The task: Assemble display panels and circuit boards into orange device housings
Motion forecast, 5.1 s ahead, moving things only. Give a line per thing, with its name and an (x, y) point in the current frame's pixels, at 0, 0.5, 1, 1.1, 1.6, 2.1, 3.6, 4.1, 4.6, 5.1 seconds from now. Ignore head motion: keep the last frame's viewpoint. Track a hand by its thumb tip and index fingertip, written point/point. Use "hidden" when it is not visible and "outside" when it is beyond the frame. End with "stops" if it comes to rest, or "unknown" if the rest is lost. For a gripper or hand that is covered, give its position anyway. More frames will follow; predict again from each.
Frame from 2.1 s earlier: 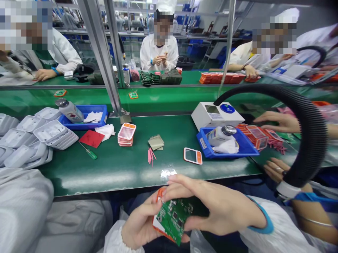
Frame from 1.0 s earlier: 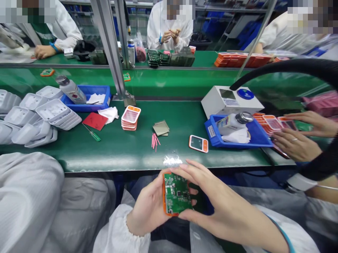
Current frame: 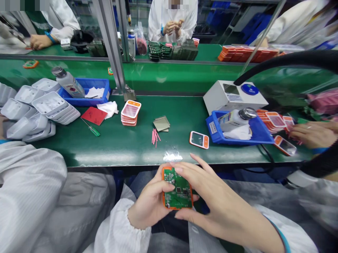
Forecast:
green circuit board: (177, 188) (171, 175) (167, 171) (167, 171) (165, 168) hidden hidden hidden hidden hidden
orange device housing with display: (175, 188) (170, 177) (166, 172) (167, 172) (163, 169) (176, 171) (181, 188) (180, 188) (181, 188) (182, 184)
left hand: (176, 188)/(178, 168) (169, 175)/(165, 157) (156, 161)/(160, 155) (155, 160)/(159, 154) (156, 167)/(157, 151) (179, 200)/(161, 160) (186, 223)/(171, 165) (186, 223)/(172, 165) (189, 223)/(174, 168) (187, 216)/(175, 164)
right hand: (179, 208)/(173, 171) (176, 198)/(180, 184) (168, 190)/(170, 178) (172, 188)/(176, 177) (165, 181)/(164, 170) (185, 173)/(176, 170) (197, 186)/(175, 185) (195, 185)/(177, 185) (198, 186)/(176, 188) (197, 180)/(171, 179)

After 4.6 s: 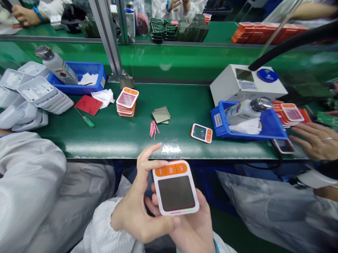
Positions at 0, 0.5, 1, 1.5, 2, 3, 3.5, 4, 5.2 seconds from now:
green circuit board: hidden hidden hidden (173, 146) (207, 153) (168, 29) (164, 37) (152, 35) (152, 35)
orange device housing with display: (175, 188) (176, 182) (187, 153) (172, 148) (204, 154) (168, 32) (164, 39) (152, 38) (152, 38)
left hand: (181, 225)/(168, 166) (180, 217)/(169, 161) (179, 176)/(165, 136) (162, 143)/(173, 135) (178, 145)/(196, 136) unknown
right hand: (194, 187)/(169, 188) (194, 179)/(164, 178) (195, 158)/(186, 153) (165, 168)/(171, 149) (191, 172)/(183, 141) (167, 52)/(168, 47) (164, 54)/(164, 50) (160, 48)/(161, 43) (158, 119)/(154, 102)

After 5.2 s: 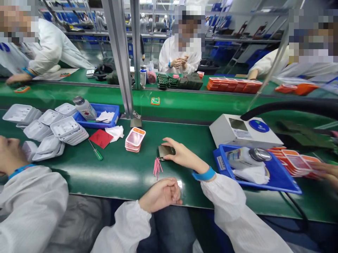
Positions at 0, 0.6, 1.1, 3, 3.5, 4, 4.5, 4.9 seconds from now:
square display panel: (166, 150) (187, 234) outside (174, 218) (146, 199) (149, 201) (151, 201) (165, 201)
clear protective film: hidden hidden hidden hidden (184, 191) (175, 189) (176, 191) hidden
left hand: (176, 182)/(174, 189) (172, 243)/(203, 226) outside/(203, 240) (165, 210)/(187, 209) (139, 195)/(153, 188) (143, 196)/(158, 190) (142, 198)/(158, 189) (157, 198)/(176, 191)
right hand: (164, 157)/(161, 141) (190, 252)/(202, 224) outside unknown

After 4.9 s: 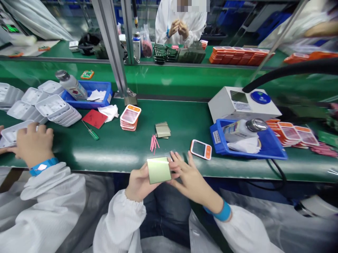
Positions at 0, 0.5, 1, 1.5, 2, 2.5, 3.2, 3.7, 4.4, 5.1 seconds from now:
square display panel: (159, 170) (187, 185) (196, 178) (194, 181) (191, 183) (196, 187) (219, 219) (226, 203) (261, 210) (269, 215)
orange device housing with clear window: (130, 115) (130, 115) (130, 114) (130, 105) (161, 155) (163, 176) (180, 194) (188, 198) (196, 203) (226, 209)
left hand: (151, 167)/(169, 161) (178, 187)/(203, 172) (140, 113)/(127, 95) (138, 109)/(125, 91) (158, 174)/(157, 123) (143, 157)/(160, 154) (166, 174)/(184, 171) (174, 187)/(202, 178) (191, 190)/(207, 186) (227, 195)/(230, 195)
right hand: (168, 178)/(167, 159) (192, 196)/(219, 176) (199, 189)/(226, 171) (196, 190)/(212, 174) (193, 194)/(209, 174) (198, 203)/(212, 177) (216, 230)/(282, 237) (233, 226)/(251, 208) (257, 213)/(281, 227) (267, 218)/(291, 230)

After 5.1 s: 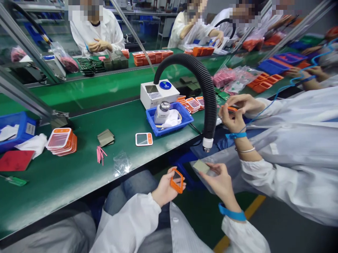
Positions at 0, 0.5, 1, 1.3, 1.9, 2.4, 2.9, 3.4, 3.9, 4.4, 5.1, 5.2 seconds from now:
square display panel: (201, 167) (201, 171) (227, 170) (219, 175) (191, 172) (165, 189) (131, 201) (124, 194) (132, 191) (141, 177) (129, 212) (129, 211)
orange device housing with clear window: (177, 181) (190, 174) (200, 170) (191, 172) (172, 177) (137, 192) (115, 199) (112, 190) (124, 189) (124, 186) (110, 214) (110, 214)
left hand: (174, 170)/(178, 168) (190, 163)/(193, 165) (198, 159)/(204, 160) unknown
right hand: (200, 170)/(213, 170) (201, 174)/(214, 174) (221, 174)/(241, 180) (216, 178)/(231, 181) (193, 181)/(203, 182) (167, 206)/(183, 182) (133, 209)/(149, 188) (131, 208)/(139, 180) (134, 198)/(139, 167) (143, 178)/(151, 157) (139, 240)/(155, 182) (140, 238)/(154, 182)

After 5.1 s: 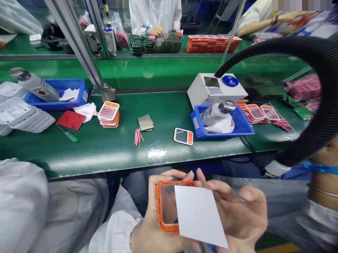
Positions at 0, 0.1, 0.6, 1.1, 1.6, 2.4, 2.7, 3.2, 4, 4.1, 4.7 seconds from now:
square display panel: (200, 214) (199, 213) (194, 204) (198, 203) (194, 201) (188, 200) (184, 198) (181, 193) (169, 185) (169, 184) (168, 188)
orange device housing with clear window: (177, 207) (177, 207) (181, 204) (181, 202) (182, 201) (185, 199) (189, 198) (186, 193) (168, 181) stops
left hand: outside/(173, 184) outside/(174, 184) outside/(174, 180) outside/(176, 179) outside/(176, 181) outside/(177, 179) (203, 236)/(179, 181) (206, 238)/(174, 178) (157, 169)/(171, 162) (155, 170)/(169, 161) (155, 171)/(170, 161)
right hand: outside/(244, 196) outside/(242, 195) (216, 235)/(228, 187) (223, 233)/(224, 184) (218, 233)/(222, 187) (204, 220)/(216, 187) (195, 214)/(199, 189) (209, 223)/(210, 180) (190, 182)/(189, 164) (189, 183)/(189, 170) (177, 188)/(167, 182)

